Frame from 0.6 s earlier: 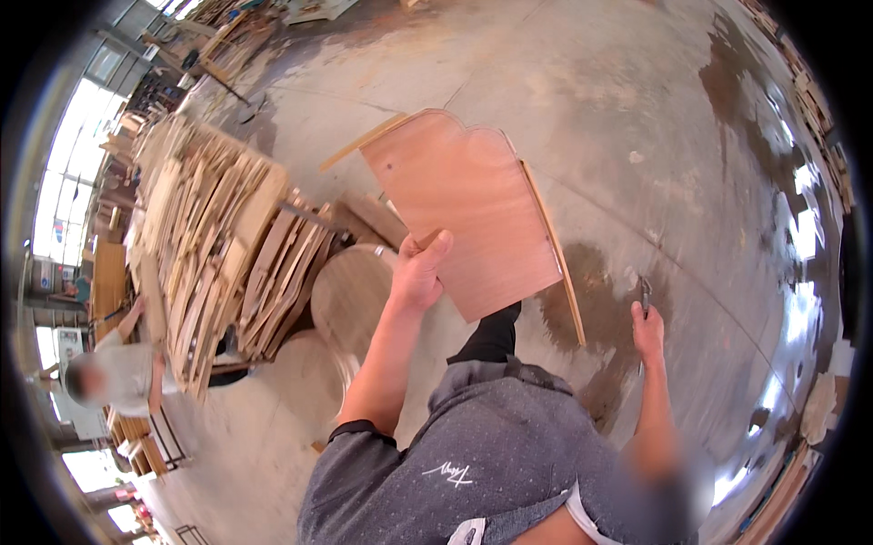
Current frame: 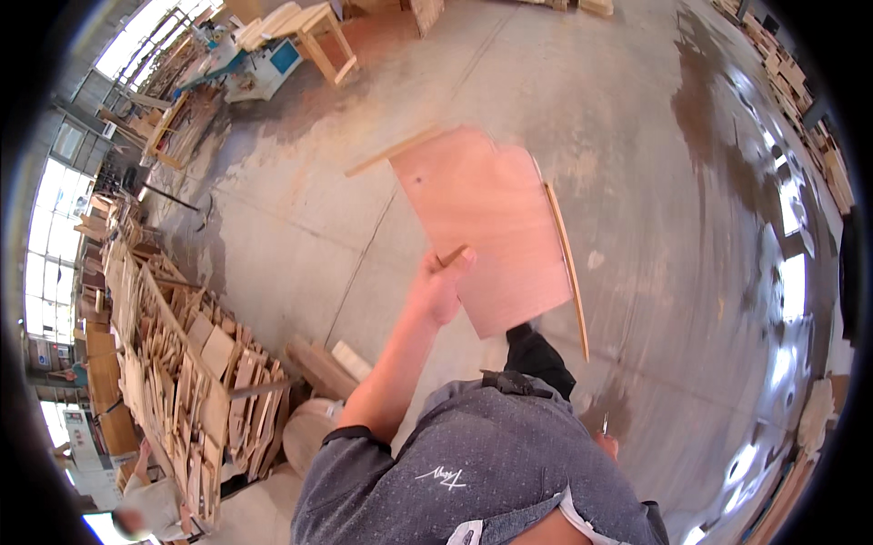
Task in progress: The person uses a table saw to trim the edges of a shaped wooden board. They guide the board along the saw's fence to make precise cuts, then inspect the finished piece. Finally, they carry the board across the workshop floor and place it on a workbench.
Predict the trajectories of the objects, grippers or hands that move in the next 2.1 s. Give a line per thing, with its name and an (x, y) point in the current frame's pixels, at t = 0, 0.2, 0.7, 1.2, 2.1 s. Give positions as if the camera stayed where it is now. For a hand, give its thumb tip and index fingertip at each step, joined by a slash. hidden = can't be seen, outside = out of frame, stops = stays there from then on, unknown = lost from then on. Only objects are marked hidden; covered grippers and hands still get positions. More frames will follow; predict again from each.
shaped wooden board with edge strips: (484, 229) (535, 133) (574, 27) (591, 9) outside
small metal pliers: (606, 428) (642, 313) (663, 203) (663, 145) hidden
left hand: (474, 250)/(476, 237) (526, 144)/(524, 140) (563, 29)/(561, 31) (579, 1)/(578, 8) outside
right hand: (597, 429)/(600, 439) (638, 313)/(640, 327) (657, 204)/(664, 219) (662, 143)/(664, 157) (680, 83)/(685, 92)

